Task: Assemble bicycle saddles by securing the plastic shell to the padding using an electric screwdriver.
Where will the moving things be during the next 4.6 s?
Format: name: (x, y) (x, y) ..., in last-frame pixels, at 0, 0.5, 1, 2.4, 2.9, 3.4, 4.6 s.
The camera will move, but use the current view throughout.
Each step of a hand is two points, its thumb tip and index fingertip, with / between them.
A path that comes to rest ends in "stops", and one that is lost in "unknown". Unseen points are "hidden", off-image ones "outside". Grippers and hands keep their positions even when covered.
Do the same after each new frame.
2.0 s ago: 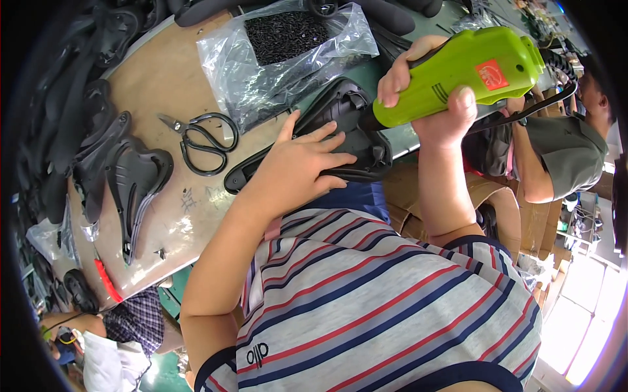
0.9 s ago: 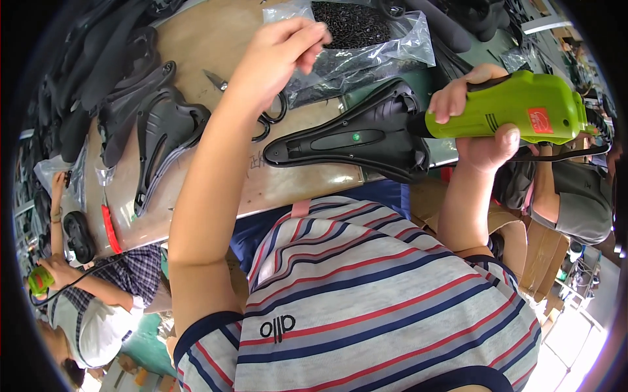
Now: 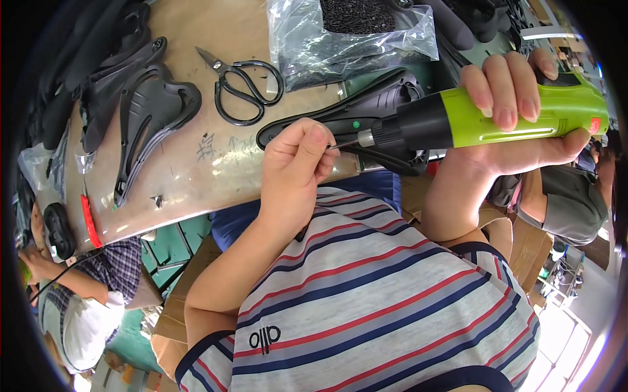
green electric screwdriver: (491, 115) (480, 156) (432, 18) (389, 34) (350, 81) (319, 80) (297, 37)
black bicycle saddle with green sticker: (357, 122) (357, 122) (361, 123) (367, 126) (369, 127) (363, 130) (352, 122)
left hand: (315, 126)/(328, 148) (313, 132)/(324, 143) (258, 123)/(274, 119) (291, 133)/(274, 123) (291, 134)/(277, 119) (288, 132)/(266, 122) (288, 130)/(267, 115)
right hand: (587, 160)/(554, 79) (566, 238)/(559, 137) (532, 22)/outside (518, 44)/outside (473, 191)/(273, 68) (408, 203)/(234, 96) (271, 138)/(215, 60)

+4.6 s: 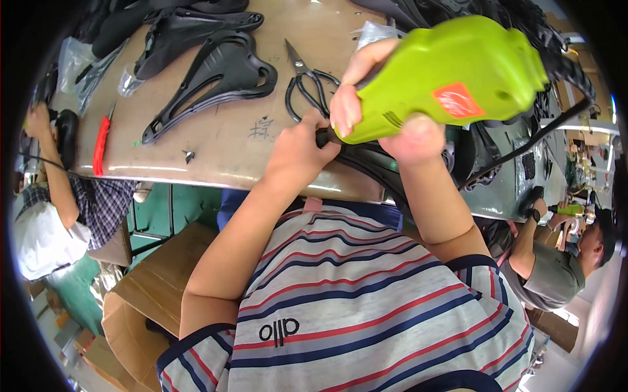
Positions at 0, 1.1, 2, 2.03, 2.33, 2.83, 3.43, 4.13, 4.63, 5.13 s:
green electric screwdriver: (437, 83) (460, 72) (515, 188) (515, 189) (519, 191) (523, 179) (522, 184) (519, 181) (518, 205) (528, 225)
small black screw: hidden hidden hidden hidden hidden hidden hidden hidden (423, 173) (468, 172)
left hand: (335, 145)/(320, 126) (330, 144)/(313, 131) (400, 68)/(399, 61) (397, 69)/(395, 62) (392, 78)/(388, 72) (397, 62)/(397, 57) (403, 69)/(404, 67) (424, 164)/(420, 166) (424, 163)/(421, 172) (417, 188)/(418, 170)
right hand: (417, 127)/(354, 61) (465, 83)/(390, 45) (516, 213)/(498, 156) (511, 213)/(494, 155) (509, 211)/(490, 155) (526, 190)/(498, 141) (510, 200)/(492, 145) (537, 202)/(514, 153) (560, 245)/(557, 193) (538, 287)/(552, 218)

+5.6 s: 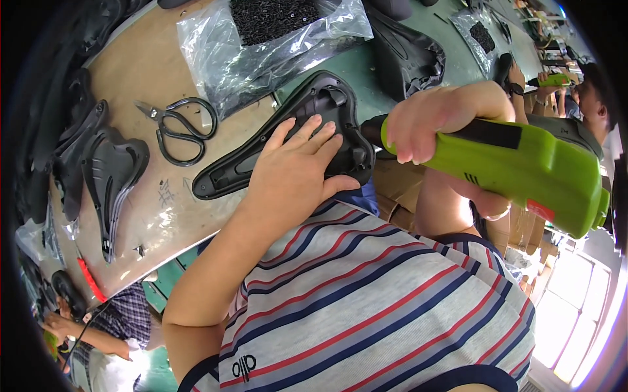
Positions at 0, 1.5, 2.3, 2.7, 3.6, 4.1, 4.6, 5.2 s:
green electric screwdriver: (491, 162) (454, 62) (455, 57) (459, 84) (437, 95) (412, 180) (395, 246) (384, 157)
left hand: (351, 184)/(338, 138) (267, 32)/(261, 26) (266, 83)/(261, 64) (279, 170)/(264, 152) (274, 159)/(260, 137) (270, 176)/(267, 164) (270, 174)/(268, 164) (280, 170)/(279, 159)
right hand: (491, 239)/(458, 120) (424, 113)/(370, 31) (502, 75)/(427, 17) (575, 115)/(515, 22) (529, 164)/(411, 34) (434, 276)/(315, 147) (317, 281)/(286, 234) (460, 260)/(330, 121)

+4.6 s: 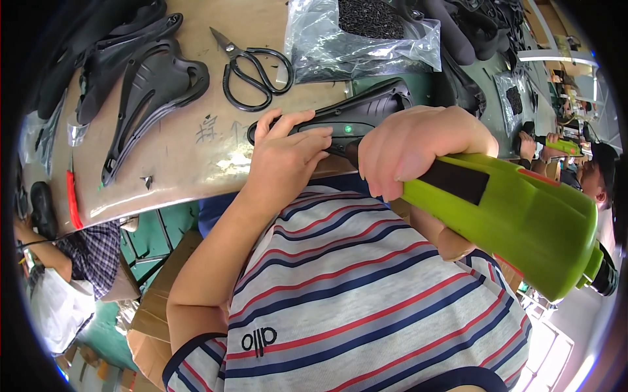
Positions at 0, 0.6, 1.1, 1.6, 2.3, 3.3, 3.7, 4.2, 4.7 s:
green electric screwdriver: (486, 206) (497, 146) (502, 122) (501, 117) (508, 123) (514, 136) (513, 118) (501, 94) (470, 55)
left hand: (320, 153)/(323, 142) (333, 152)/(336, 141) (337, 31)/(336, 22) (355, 27)/(349, 19) (367, 33)/(362, 31) (339, 149)/(338, 151) (333, 117)/(329, 106) (330, 118)/(322, 113) (330, 118)/(322, 113)
right hand: (405, 238)/(396, 187) (518, 223)/(480, 115) (502, 152)/(465, 79) (492, 152)/(452, 74) (501, 153)/(465, 82) (566, 199)/(545, 106) (537, 199)/(512, 92) (493, 144)/(416, 64) (440, 116)/(369, 49)

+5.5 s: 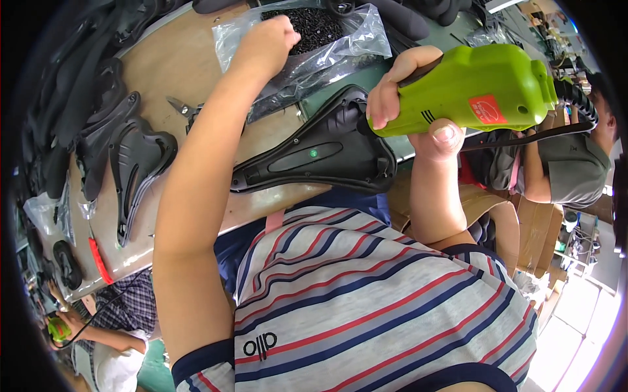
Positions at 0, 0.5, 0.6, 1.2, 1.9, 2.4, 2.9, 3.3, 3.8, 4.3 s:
green electric screwdriver: (461, 93) (493, 130) (490, 133) (489, 188) (502, 159) (483, 194) (499, 167) (463, 86) (474, 95) (496, 112)
small black screw: hidden (337, 144) (342, 148) (352, 145) hidden hidden hidden hidden hidden hidden
left hand: (296, 39)/(290, 40) (332, 120)/(339, 151) (336, 123)/(342, 154) (345, 124)/(347, 149) (353, 171)/(355, 153) (357, 171)/(355, 155) (356, 168)/(357, 154) (282, 52)/(278, 45) (305, 44)/(310, 60) (337, 105)/(342, 132)
right hand: (441, 134)/(395, 62) (577, 180)/(547, 99) (574, 188)/(546, 104) (536, 267)/(536, 186) (554, 237)/(499, 133) (497, 283)/(438, 196) (552, 237)/(505, 147) (457, 122)/(403, 61) (478, 140)/(415, 66) (574, 173)/(543, 81)

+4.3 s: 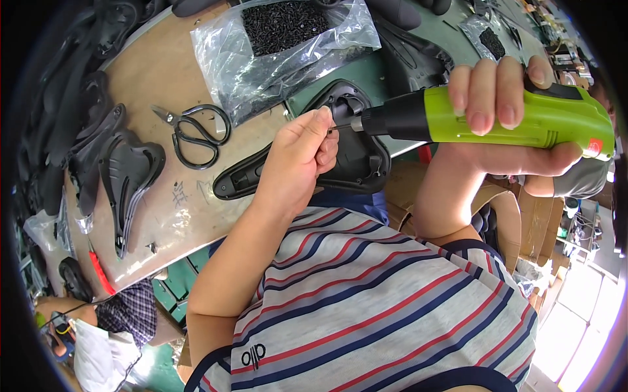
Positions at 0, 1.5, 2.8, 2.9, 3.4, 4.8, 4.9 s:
green electric screwdriver: (491, 116) (470, 51) (463, 81) (461, 85) (457, 72) (434, 66) (428, 67)
black bicycle saddle with green sticker: (324, 147) (313, 148) (304, 150) (302, 151) (302, 151) (293, 152) (293, 152)
left hand: (321, 107)/(328, 135) (311, 112)/(303, 106) (314, 111)/(306, 106) (315, 111)/(307, 106) (315, 113)/(307, 106) (273, 50)/(264, 48) (271, 51)/(263, 48)
right hand: (573, 183)/(545, 86) (526, 97)/(423, 6) (503, 181)/(405, 42) (503, 200)/(417, 55) (492, 171)/(400, 39) (365, 135)/(350, 48) (357, 137)/(343, 54)

